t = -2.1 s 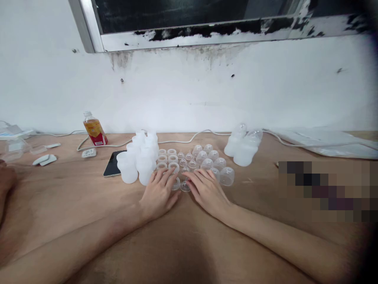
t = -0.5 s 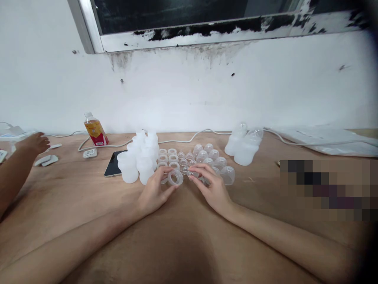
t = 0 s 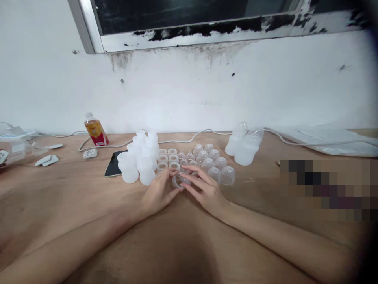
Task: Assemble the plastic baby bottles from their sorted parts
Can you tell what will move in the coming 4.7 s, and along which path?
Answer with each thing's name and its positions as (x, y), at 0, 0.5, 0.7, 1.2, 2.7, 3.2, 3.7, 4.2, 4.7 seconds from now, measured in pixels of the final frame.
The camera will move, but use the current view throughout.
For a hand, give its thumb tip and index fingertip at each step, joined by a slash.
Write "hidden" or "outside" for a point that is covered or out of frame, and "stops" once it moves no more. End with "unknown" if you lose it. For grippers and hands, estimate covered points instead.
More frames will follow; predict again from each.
clear silicone nipple: (185, 179) (181, 179) (181, 179) (181, 179) (181, 180) (183, 183) (183, 185) (183, 189) (183, 188)
left hand: (181, 188)/(180, 176) (183, 188)/(179, 175) (182, 188)/(180, 175) (179, 180)/(178, 177) (176, 185)/(176, 181) (177, 188)/(178, 186) (181, 183)/(182, 180) (181, 184)/(181, 184) (179, 185)/(181, 183)
right hand: (186, 184)/(179, 176) (188, 180)/(180, 164) (187, 178)/(179, 171) (187, 178)/(181, 174) (187, 183)/(183, 177) (188, 187)/(185, 183) (185, 183)/(183, 179) (185, 183)/(180, 180) (185, 184)/(177, 178)

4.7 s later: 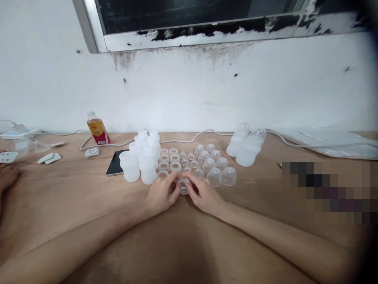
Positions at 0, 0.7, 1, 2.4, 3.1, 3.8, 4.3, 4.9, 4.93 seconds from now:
translucent screw ring: (184, 185) (182, 182) (182, 183) (189, 173) (195, 170) (192, 173) (192, 174) (195, 180) (195, 180)
clear silicone nipple: (184, 188) (182, 186) (182, 186) (189, 171) (197, 166) (198, 170) (198, 172) (202, 176) (202, 176)
frosted bottle body: (148, 170) (148, 170) (148, 170) (165, 183) (172, 176) (178, 182) (179, 182) (182, 185) (182, 186)
left hand: (180, 185)/(181, 183) (179, 186)/(180, 181) (180, 185)/(180, 181) (171, 181)/(168, 168) (183, 189)/(176, 169) (187, 196)/(184, 168) (184, 195)/(182, 169) (185, 197)/(184, 173) (185, 198)/(184, 173)
right hand: (186, 184)/(178, 178) (186, 186)/(177, 176) (187, 185)/(177, 176) (192, 175)/(185, 166) (192, 177)/(197, 158) (189, 184)/(187, 166) (193, 186)/(186, 168) (190, 180)/(192, 178) (190, 178)/(195, 181)

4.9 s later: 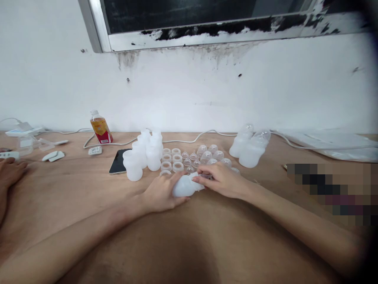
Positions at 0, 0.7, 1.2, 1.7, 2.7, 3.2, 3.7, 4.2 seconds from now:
translucent screw ring: (198, 181) (196, 180) (196, 180) (195, 181) (196, 176) (189, 167) (192, 171) (195, 170)
clear silicone nipple: (206, 177) hidden hidden hidden (203, 170) (195, 161) (199, 167) (202, 166)
frosted bottle body: (185, 186) (184, 185) (184, 185) (185, 189) (183, 181) (178, 176) (180, 178) (183, 178)
clear dome cap: (235, 171) (235, 171) (235, 171) (235, 171) (233, 178) (220, 159) (204, 168) (202, 167)
left hand: (188, 198)/(187, 173) (187, 197)/(186, 173) (187, 197)/(186, 174) (188, 198)/(187, 178) (186, 191)/(182, 172) (184, 187)/(178, 168) (186, 189)/(179, 169) (186, 188)/(179, 172)
right hand: (193, 179)/(198, 181) (196, 174)/(193, 175) (196, 177)/(193, 177) (189, 179)/(192, 180) (234, 181)/(228, 175) (227, 162)/(217, 150) (208, 174)/(202, 160) (204, 176)/(194, 160)

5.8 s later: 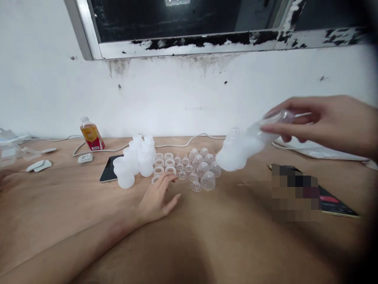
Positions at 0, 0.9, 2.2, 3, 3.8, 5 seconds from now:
translucent screw ring: (260, 133) hidden (254, 155) stops
clear silicone nipple: (273, 123) hidden (259, 147) stops
frosted bottle body: (237, 151) hidden (246, 167) stops
clear dome cap: (276, 122) hidden (258, 149) stops
translucent screw ring: (157, 181) (157, 181) (157, 181) (157, 181) (166, 175) (171, 179)
clear silicone nipple: (196, 185) (196, 185) (196, 185) hidden (183, 187) (181, 181)
left hand: (178, 196)/(180, 179) (175, 197)/(183, 192) (176, 209)/(182, 192) (168, 194)/(171, 189) (168, 182)/(167, 169) (171, 185)/(171, 172)

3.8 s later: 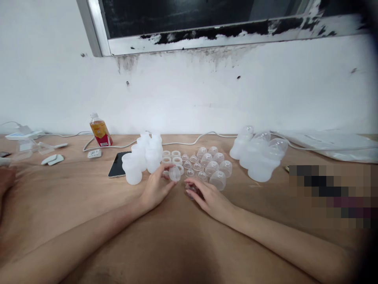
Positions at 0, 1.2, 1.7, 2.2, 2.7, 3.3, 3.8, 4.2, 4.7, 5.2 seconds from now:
translucent screw ring: (174, 174) (179, 177) (178, 177) (179, 180) stops
clear silicone nipple: (191, 186) (190, 180) (187, 176) (185, 178) (184, 180) (183, 180) stops
left hand: (176, 181)/(175, 167) (179, 184)/(180, 170) (179, 184)/(178, 170) (179, 184)/(182, 172) (182, 186)/(186, 174) (184, 190)/(187, 172) (180, 180)/(180, 177) stops
right hand: (189, 191)/(182, 185) (189, 182)/(188, 176) (185, 179)/(183, 175) (185, 180)/(184, 177) (179, 182)/(179, 174) (182, 178)/(177, 170) (184, 178)/(177, 175) (183, 181)/(177, 176) (183, 179)/(181, 181) (184, 180)/(182, 179)

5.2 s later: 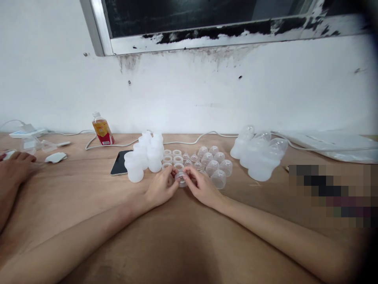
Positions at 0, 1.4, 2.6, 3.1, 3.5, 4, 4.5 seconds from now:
clear silicone nipple: (181, 177) (181, 181) (180, 178) (180, 181) (180, 183) (180, 185) (186, 175)
left hand: (179, 178)/(179, 177) (176, 182)/(177, 179) (175, 182)/(177, 178) (174, 180)/(177, 177) (176, 180)/(177, 178) (175, 182)/(176, 180) (163, 161)/(158, 147)
right hand: (185, 178)/(183, 177) (185, 182)/(183, 178) (184, 180)/(183, 177) (184, 178)/(181, 177) (181, 179)/(178, 178) (182, 181)/(177, 179) (190, 177)/(176, 172)

